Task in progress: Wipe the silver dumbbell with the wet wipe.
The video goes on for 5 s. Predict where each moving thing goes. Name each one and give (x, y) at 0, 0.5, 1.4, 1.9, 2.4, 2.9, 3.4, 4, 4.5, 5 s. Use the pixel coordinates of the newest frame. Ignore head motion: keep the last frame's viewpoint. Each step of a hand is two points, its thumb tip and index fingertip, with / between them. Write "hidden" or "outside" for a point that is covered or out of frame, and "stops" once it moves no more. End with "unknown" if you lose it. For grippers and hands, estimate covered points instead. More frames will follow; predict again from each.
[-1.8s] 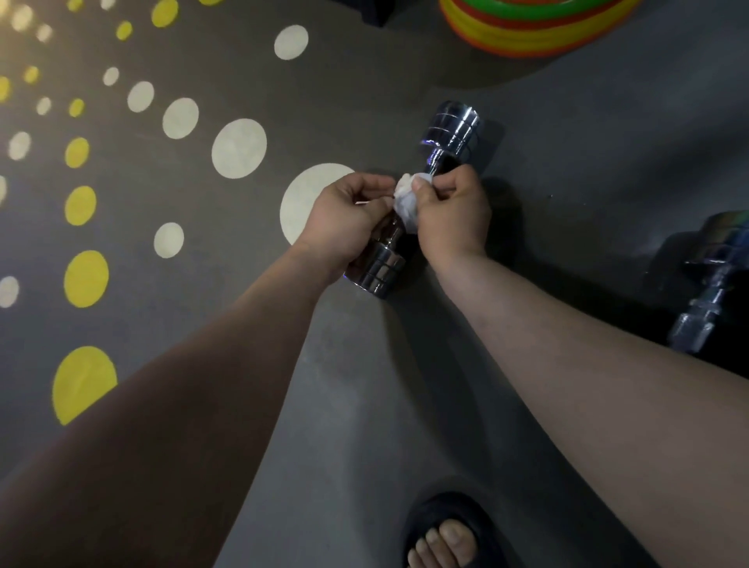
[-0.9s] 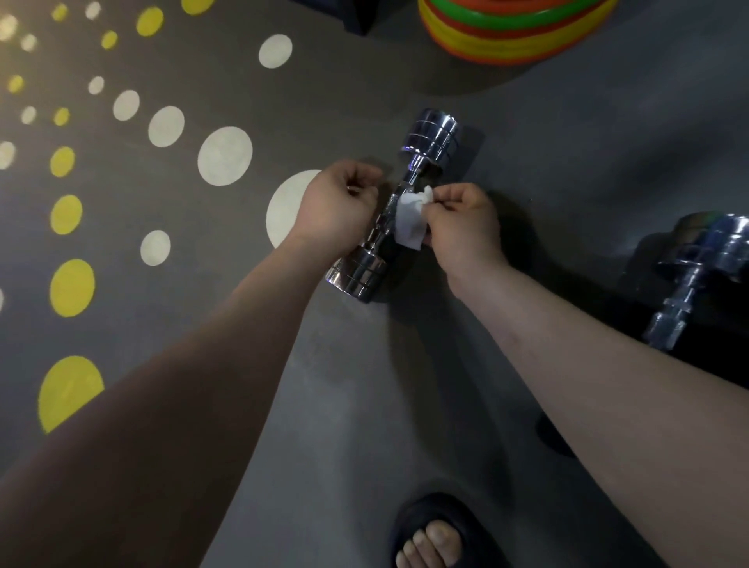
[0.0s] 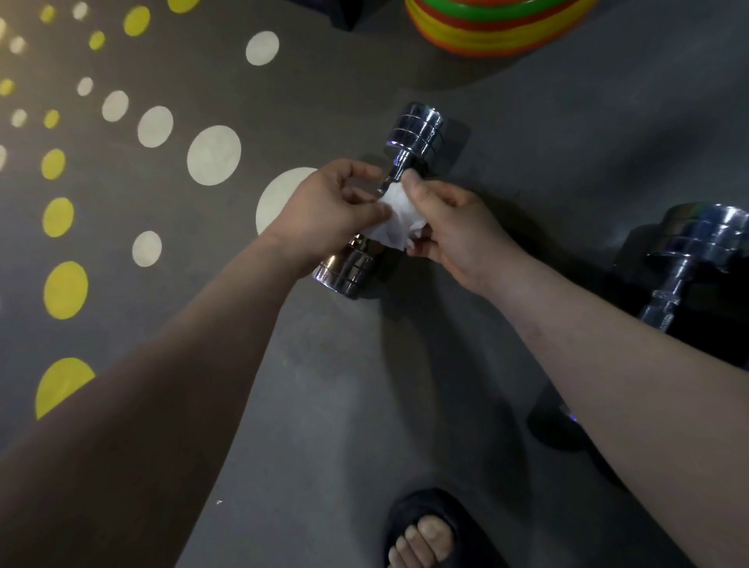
white wet wipe: (398, 217) (395, 194) (389, 194) (361, 215) (375, 213) (384, 192) (395, 164) (374, 196) (371, 199) (369, 203)
left hand: (384, 207)/(378, 177) (370, 217)/(366, 207) (328, 228)/(343, 219) (319, 234)/(339, 225) (323, 221)/(330, 208) (359, 188)/(372, 172) (391, 156)/(388, 180) (382, 183)/(362, 222) (388, 168)/(382, 198) (385, 172)/(381, 190)
right hand: (403, 183)/(393, 198) (398, 175)/(395, 193) (382, 185)/(389, 193) (360, 205)/(372, 212) (374, 202)/(386, 204) (412, 169)/(404, 146) (424, 152)/(408, 140) (425, 153)/(415, 149) (407, 154)/(385, 130) (407, 151)/(382, 130)

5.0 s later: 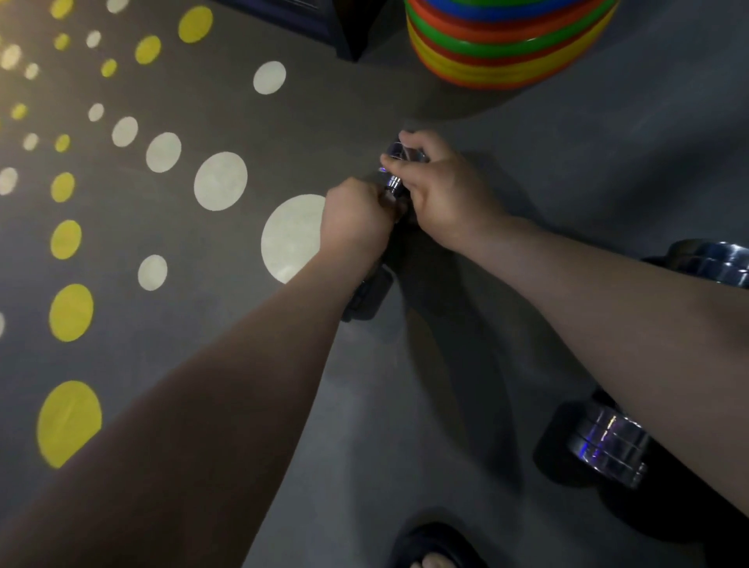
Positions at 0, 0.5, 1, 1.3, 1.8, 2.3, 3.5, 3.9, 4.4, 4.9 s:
white wet wipe: (374, 234) (371, 238) (354, 240) (416, 316) (674, 459) (729, 527) (678, 330) (673, 343) (660, 387) (661, 385)
left hand: (390, 203)/(386, 220) (382, 232)/(347, 268) (345, 239)/(335, 271) (410, 333)/(401, 307) (613, 457)/(619, 459) (736, 521)/(709, 515) (652, 467)/(606, 418) (655, 469)/(607, 422) (654, 467)/(605, 425) (651, 469)/(602, 428)
right hand: (411, 183)/(387, 163) (416, 190)/(391, 165) (421, 210)/(395, 178) (445, 293)/(430, 293) (695, 455)/(712, 459) outside/(735, 507) (709, 334)/(685, 325) (711, 348)/(679, 344) (683, 387)/(667, 392) (676, 398)/(659, 400)

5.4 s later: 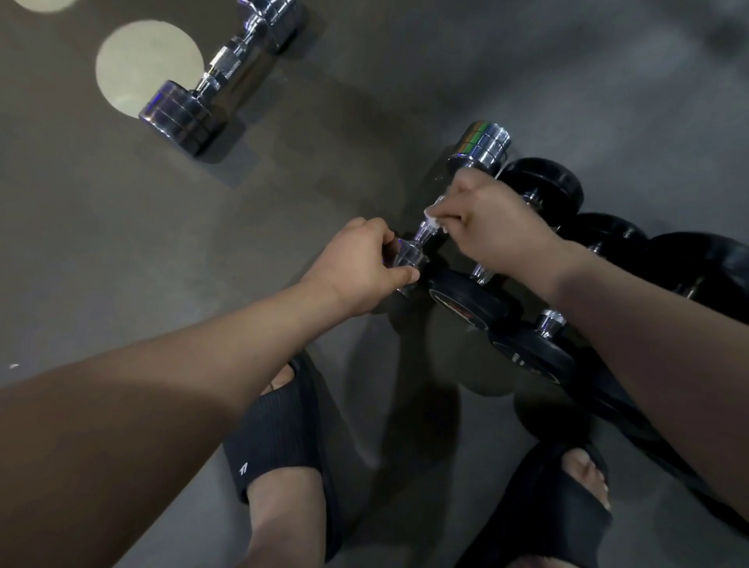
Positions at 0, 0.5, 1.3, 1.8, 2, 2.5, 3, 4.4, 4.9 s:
white wet wipe: (433, 217) (437, 211) (424, 211) (438, 193) (436, 199) (420, 208) (408, 225) (418, 193) (426, 179)
silver dumbbell: (437, 211) (436, 210) (431, 202) (433, 205) (433, 206) (427, 198) (427, 198) (417, 193) (416, 193)
left hand: (415, 273)/(391, 251) (410, 270)/(389, 251) (392, 254)/(392, 226) (397, 258)/(395, 230) (397, 257)/(395, 230) (381, 246)/(384, 223) (403, 257)/(391, 228) (382, 244)/(374, 215) (379, 242)/(371, 215)
right hand: (439, 216)/(426, 218) (447, 210)/(433, 209) (430, 221)/(419, 222) (451, 193)/(439, 192) (451, 195)/(438, 194) (427, 213)/(415, 204) (418, 233)/(403, 229) (428, 195)/(421, 194) (435, 180)/(429, 183)

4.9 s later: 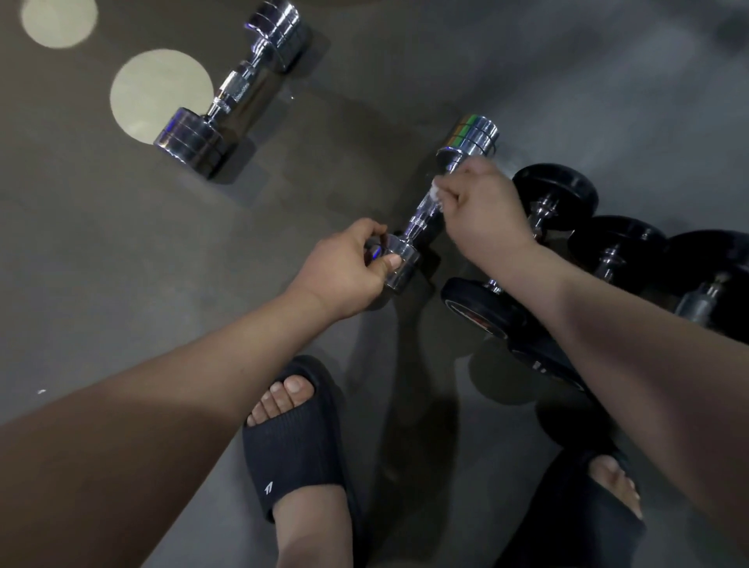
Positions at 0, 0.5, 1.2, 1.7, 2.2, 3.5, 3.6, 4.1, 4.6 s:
white wet wipe: (437, 190) (430, 201) (395, 222) (398, 220) (412, 199) (439, 192) (431, 195) (436, 176) (437, 166)
silver dumbbell: (427, 204) (427, 202) (419, 194) stops
left hand: (393, 256)/(384, 228) (389, 252)/(380, 226) (363, 239)/(361, 224) (364, 242)/(380, 227) (389, 258)/(374, 223) stops
right hand: (446, 191)/(439, 194) (439, 198)/(430, 198) (403, 228)/(394, 226) (402, 226)/(396, 226) (418, 196)/(409, 193) (447, 180)/(439, 179) (430, 181)/(432, 184) (448, 174)/(445, 164) (439, 169)/(438, 160)

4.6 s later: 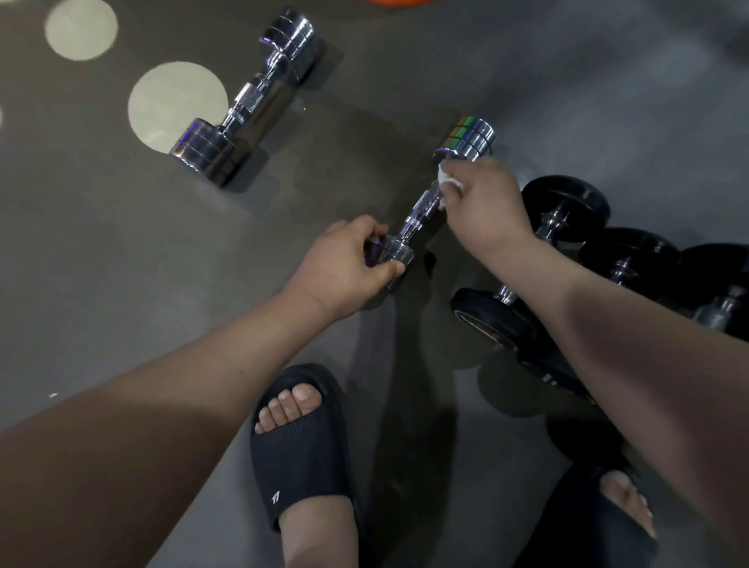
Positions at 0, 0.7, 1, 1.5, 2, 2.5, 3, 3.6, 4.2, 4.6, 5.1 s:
white wet wipe: (447, 177) (419, 215) (415, 224) (400, 225) (410, 202) (394, 223) (394, 221) (408, 190) (421, 171) (409, 186) (421, 170)
silver dumbbell: (427, 200) (428, 202) (428, 202) (420, 199) (415, 196) (414, 194) (412, 193) stops
left hand: (398, 266)/(385, 234) (402, 270)/(387, 236) (405, 269)/(386, 237) (382, 251)/(374, 221) (373, 248)/(368, 229) (372, 244)/(378, 224) (385, 252)/(371, 219) (380, 246)/(365, 215) (385, 250)/(369, 222) (382, 249)/(365, 220) (375, 244)/(363, 220)
right hand: (450, 180)/(448, 171) (427, 209)/(415, 207) (426, 219)/(411, 212) (404, 224)/(395, 221) (412, 196)/(404, 184) (404, 228)/(392, 221) (401, 224)/(385, 218) (414, 190)/(412, 195) (433, 175)/(433, 178) (416, 185)/(415, 186) (432, 166)/(426, 169)

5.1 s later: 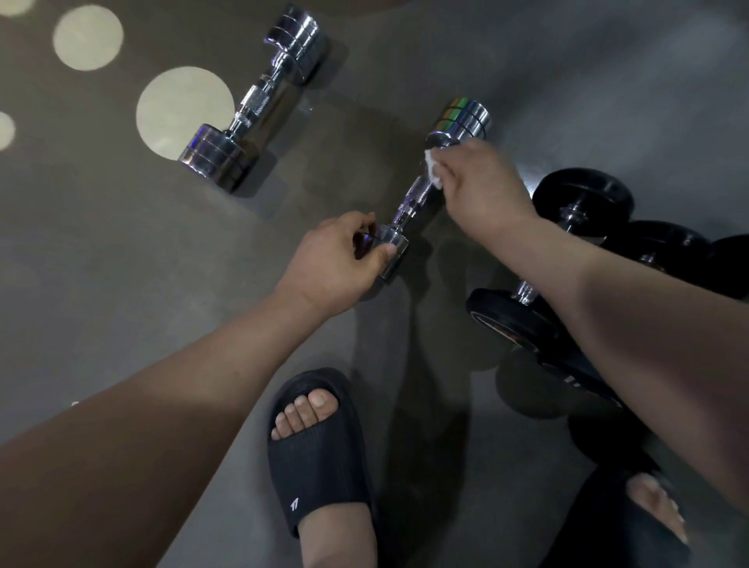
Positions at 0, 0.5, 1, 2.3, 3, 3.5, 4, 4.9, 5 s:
white wet wipe: (433, 167) (415, 182) (407, 198) (431, 161) (410, 168) (395, 197) (404, 187) (397, 185) (414, 164)
silver dumbbell: (420, 187) (415, 185) (417, 186) (409, 181) (408, 181) (410, 182) (413, 183) (406, 180) (407, 178)
left hand: (388, 246)/(375, 221) (374, 238)/(365, 213) (376, 246)/(382, 222) (360, 230)/(365, 211) (361, 229)/(366, 209) (364, 231)/(366, 212) (369, 234)/(370, 214) (356, 230)/(372, 212) (355, 230)/(373, 213)
right hand: (444, 163)/(437, 166) (425, 184)/(421, 182) (413, 201)/(406, 199) (433, 161)/(429, 158) (410, 168)/(418, 167) (404, 197)/(401, 193) (409, 184)/(405, 180) (404, 185)/(397, 175) (419, 157)/(411, 156)

